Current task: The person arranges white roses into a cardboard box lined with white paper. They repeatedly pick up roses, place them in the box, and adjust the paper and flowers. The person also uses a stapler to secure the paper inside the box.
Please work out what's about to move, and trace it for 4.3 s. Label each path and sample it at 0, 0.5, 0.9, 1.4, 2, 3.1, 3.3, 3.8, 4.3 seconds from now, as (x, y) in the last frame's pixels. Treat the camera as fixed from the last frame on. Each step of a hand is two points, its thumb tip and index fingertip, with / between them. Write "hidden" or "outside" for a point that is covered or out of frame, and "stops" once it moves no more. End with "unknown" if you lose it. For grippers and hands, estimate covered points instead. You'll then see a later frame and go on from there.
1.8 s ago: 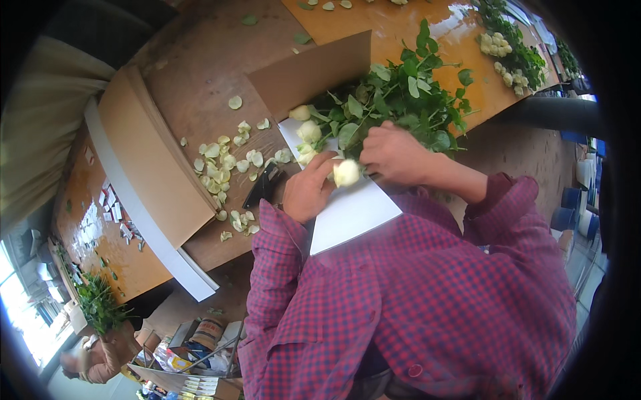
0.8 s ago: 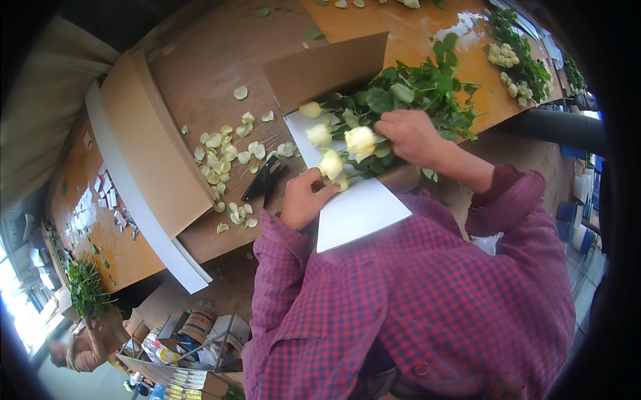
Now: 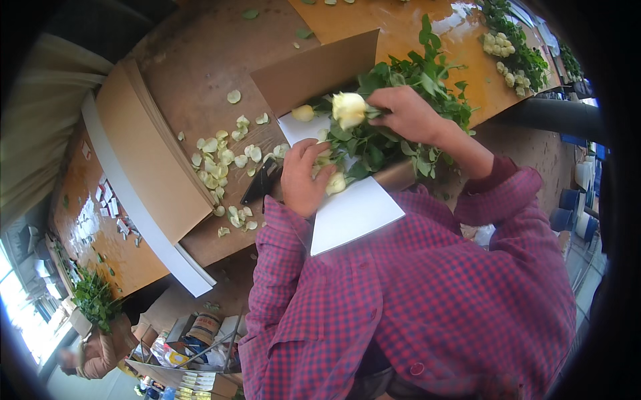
small cream-yellow rose: (303, 113) (303, 113) (303, 113) (303, 113) (307, 110) (319, 174) (326, 166) stops
large white rose: (349, 108) (414, 92) hidden (359, 166) (354, 144) (338, 150) (342, 151) (329, 147) (339, 151)
white rose: hidden hidden hidden hidden (323, 155) (313, 130) stops
white rose: (322, 160) (324, 157) (324, 157) (324, 157) (326, 132) (316, 149) stops
left hand: (331, 170)/(327, 147) (328, 169)/(325, 145) (326, 169)/(325, 146) (332, 169)/(324, 143) (338, 172)/(299, 128) (331, 175)/(327, 163) (328, 175)/(318, 156) (329, 175)/(322, 153) (328, 174)/(320, 140)
right hand: (372, 123)/(369, 108) (427, 106)/(416, 85) unknown

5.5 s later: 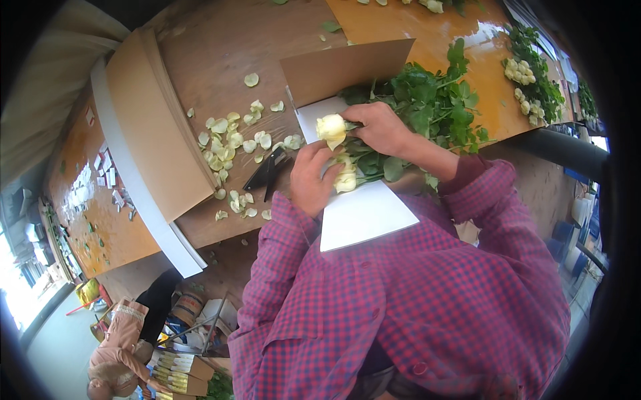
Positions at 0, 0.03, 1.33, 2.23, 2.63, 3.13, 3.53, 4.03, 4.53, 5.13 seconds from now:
large white rose: (332, 128) (331, 127) (320, 114) stops
left hand: (340, 168)/(336, 153) (340, 169)/(336, 154) (348, 167)/(346, 143) (336, 167)/(330, 126) (342, 166)/(332, 125) (344, 164)/(337, 123) (330, 182)/(317, 159) (339, 183)/(326, 164) (326, 157)/(324, 144) (311, 136)/(305, 120)
right hand: (350, 132)/(342, 120) (349, 132)/(341, 121) (346, 111)/(340, 106) (416, 90)/(412, 82) (421, 93)/(417, 75) (352, 137)/(343, 122) (358, 151)/(345, 130) (357, 161)/(341, 127) stops

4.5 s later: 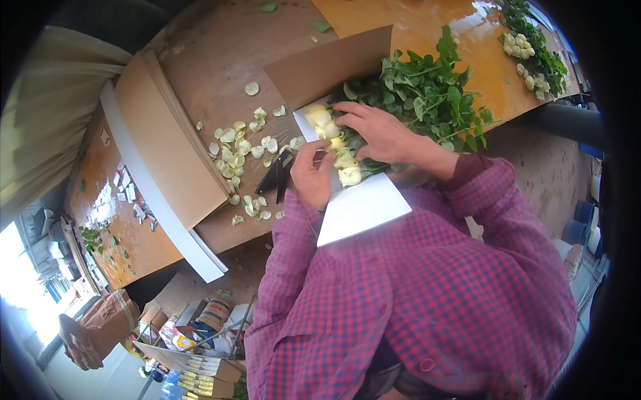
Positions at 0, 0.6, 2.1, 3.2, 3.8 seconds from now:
white paper sheet: (359, 202) (359, 202) (359, 202) (340, 154) (342, 136)
left hand: (330, 154)/(326, 142) (312, 136)/(305, 121) (359, 179)/(337, 125) (302, 162)/(304, 146) (368, 160)/(339, 115)
right hand: (361, 155)/(340, 124) (362, 156)/(341, 124) (362, 151)/(342, 120) (377, 161)/(368, 155) (365, 130)/(374, 138)

